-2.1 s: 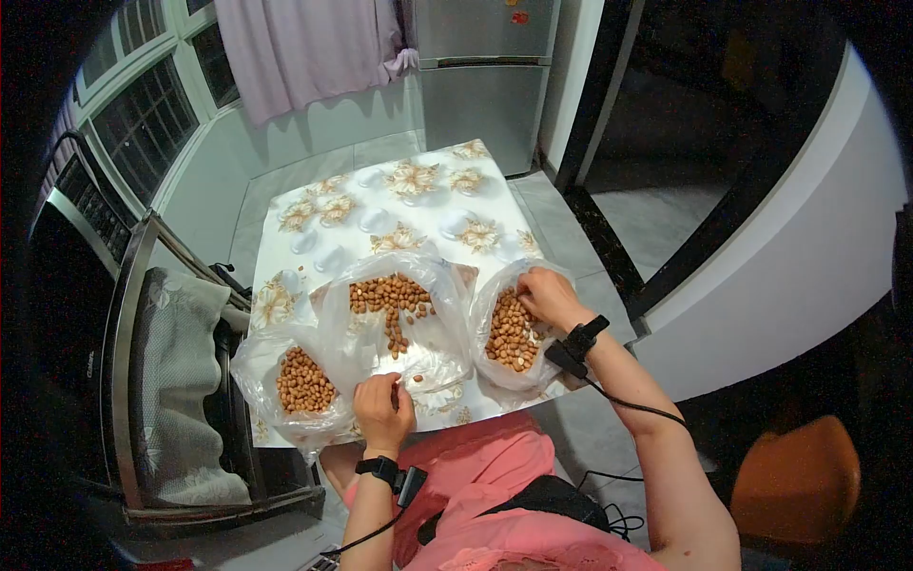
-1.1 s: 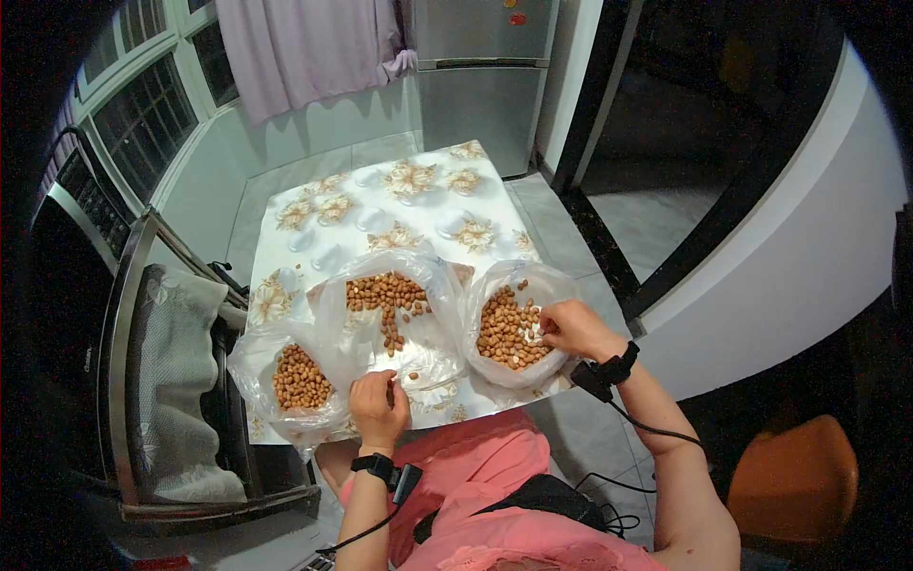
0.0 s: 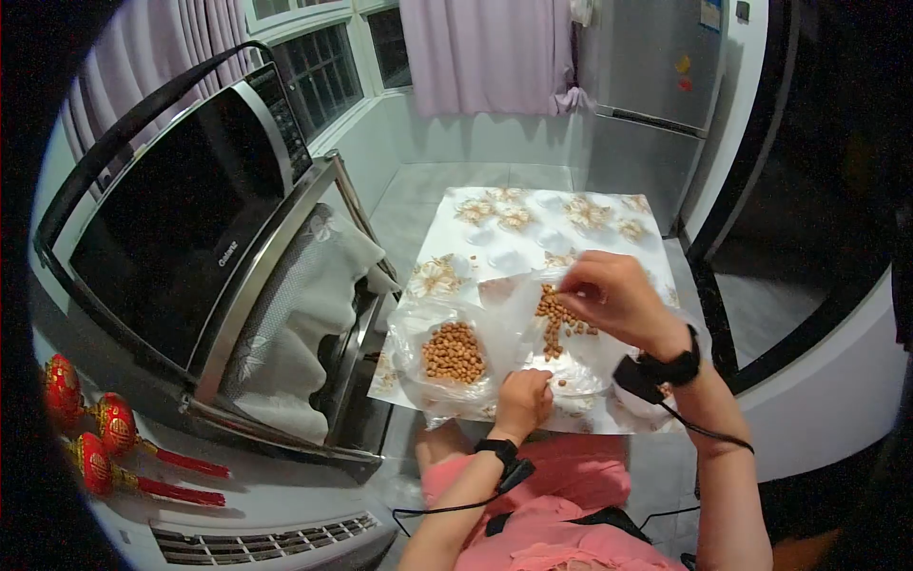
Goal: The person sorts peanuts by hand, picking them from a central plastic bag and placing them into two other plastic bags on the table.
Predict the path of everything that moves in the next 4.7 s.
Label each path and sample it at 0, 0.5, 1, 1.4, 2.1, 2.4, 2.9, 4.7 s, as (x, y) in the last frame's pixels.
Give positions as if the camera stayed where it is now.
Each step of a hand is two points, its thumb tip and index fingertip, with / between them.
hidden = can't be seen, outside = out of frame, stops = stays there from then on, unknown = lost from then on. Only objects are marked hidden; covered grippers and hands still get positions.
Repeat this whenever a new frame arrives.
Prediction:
right hand: (562, 302)/(566, 294) (455, 354)/(457, 351) (601, 409)/(604, 398) (676, 414)/(675, 410) (682, 378)/(679, 377) (674, 369)/(676, 367) (666, 359)/(672, 358) (465, 402)/(466, 393)

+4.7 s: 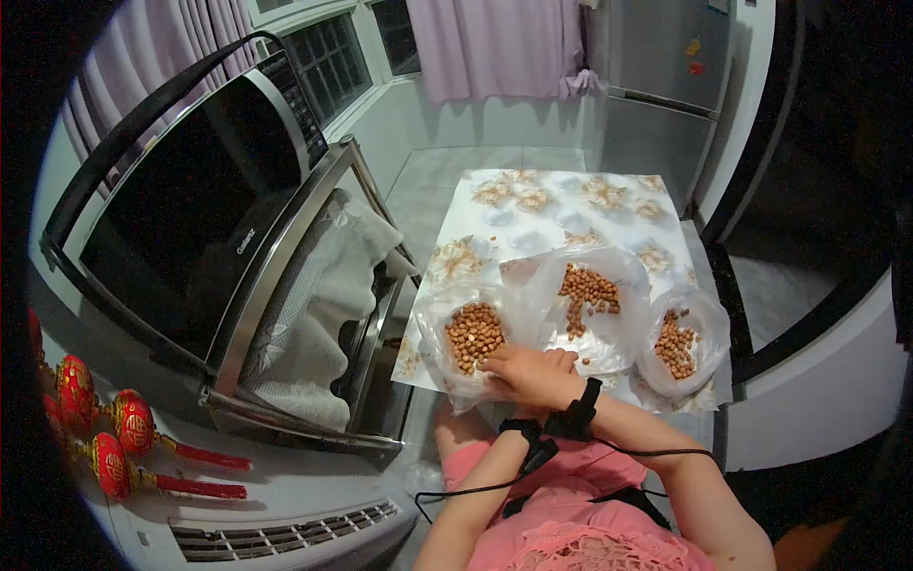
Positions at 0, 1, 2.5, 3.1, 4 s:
right hand: (491, 383)/(491, 373) (500, 367)/(487, 361) (503, 361)/(488, 351) (503, 361)/(492, 357) (510, 350)/(496, 333)

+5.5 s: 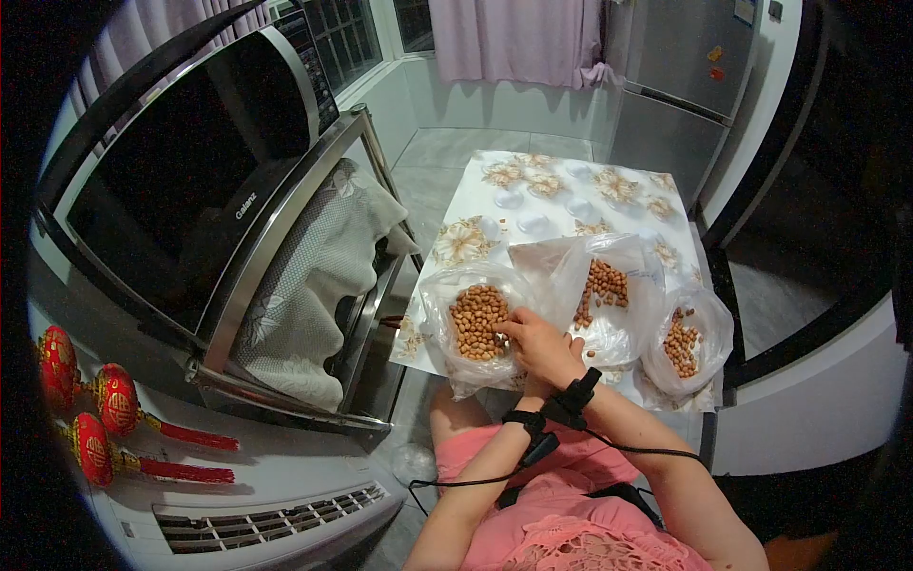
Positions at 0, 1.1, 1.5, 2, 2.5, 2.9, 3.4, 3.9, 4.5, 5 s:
right hand: (514, 342)/(503, 327) (697, 361)/(694, 346) (678, 388)/(669, 382) (675, 373)/(662, 361) (712, 352)/(706, 340) (686, 366)/(679, 356) (694, 380)/(688, 371) (686, 382)/(687, 368) (656, 415)/(662, 374) (689, 360)/(691, 338)

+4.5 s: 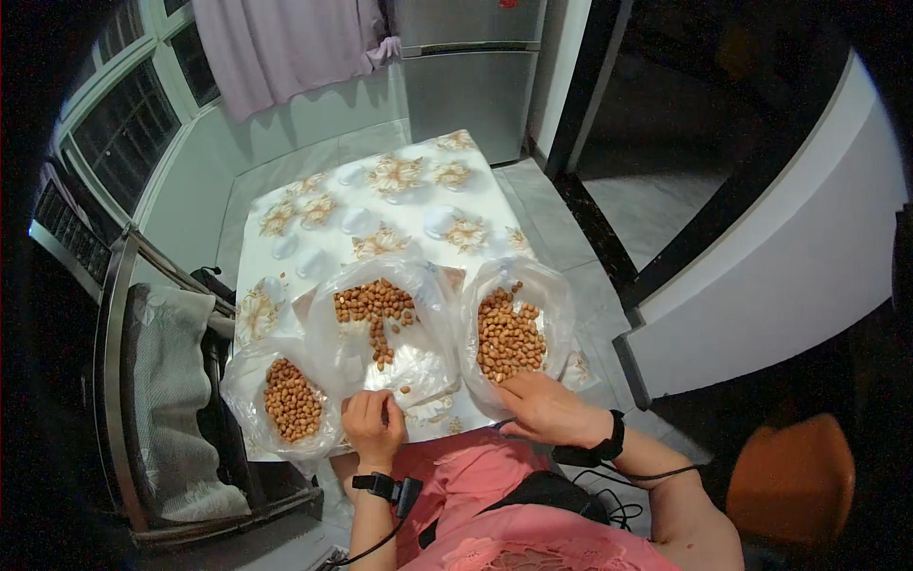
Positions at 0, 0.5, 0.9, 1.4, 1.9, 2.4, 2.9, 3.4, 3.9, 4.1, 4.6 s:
right hand: (507, 431)/(492, 388) (516, 364)/(512, 334) (492, 366)/(479, 351) (533, 351)/(520, 342) (547, 372)/(534, 366) (548, 373)/(534, 368) (502, 364)/(479, 349) (532, 379)/(525, 372) (548, 374)/(544, 370) (551, 372)/(545, 368) (558, 366)/(552, 364)

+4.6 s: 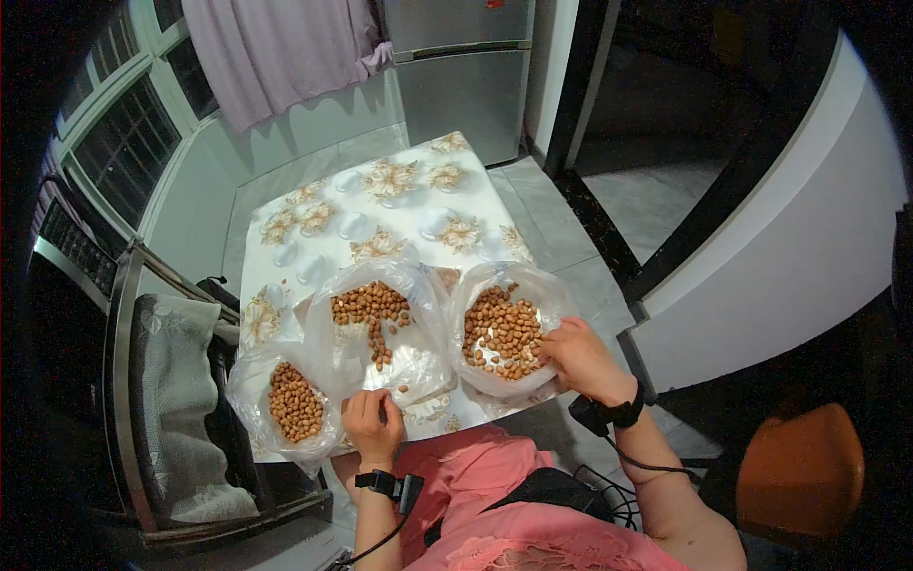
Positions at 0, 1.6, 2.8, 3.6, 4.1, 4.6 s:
right hand: (553, 363)/(547, 360) (542, 355)/(529, 348) (538, 378)/(527, 374) (525, 379)/(512, 371) (527, 384)/(517, 377) (480, 362)/(460, 347)

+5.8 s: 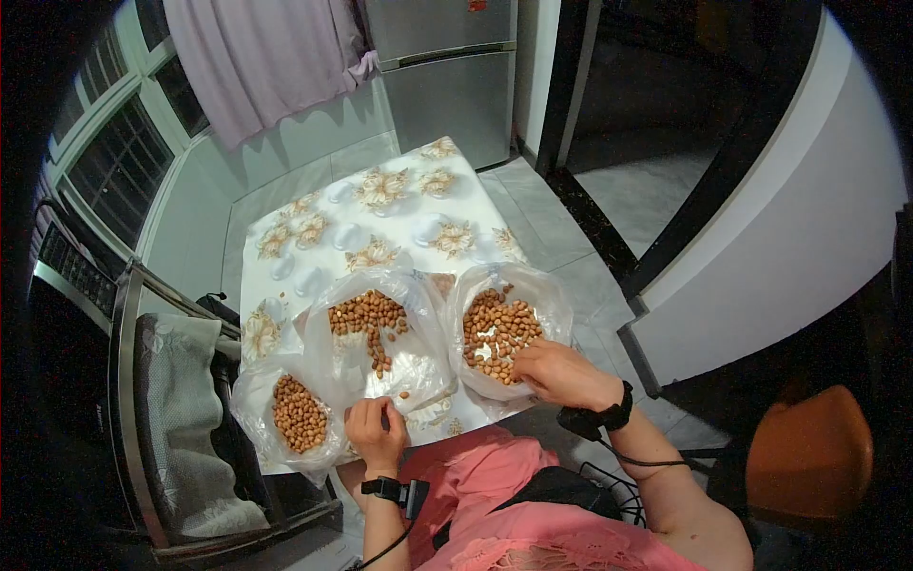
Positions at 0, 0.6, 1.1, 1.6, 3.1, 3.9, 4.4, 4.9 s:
right hand: (527, 381)/(524, 379) (500, 370)/(493, 361) (504, 377)/(510, 372) (500, 381)/(497, 374) (528, 357)/(518, 335) (513, 363)/(501, 342) (523, 358)/(517, 339) (500, 378)/(492, 366)

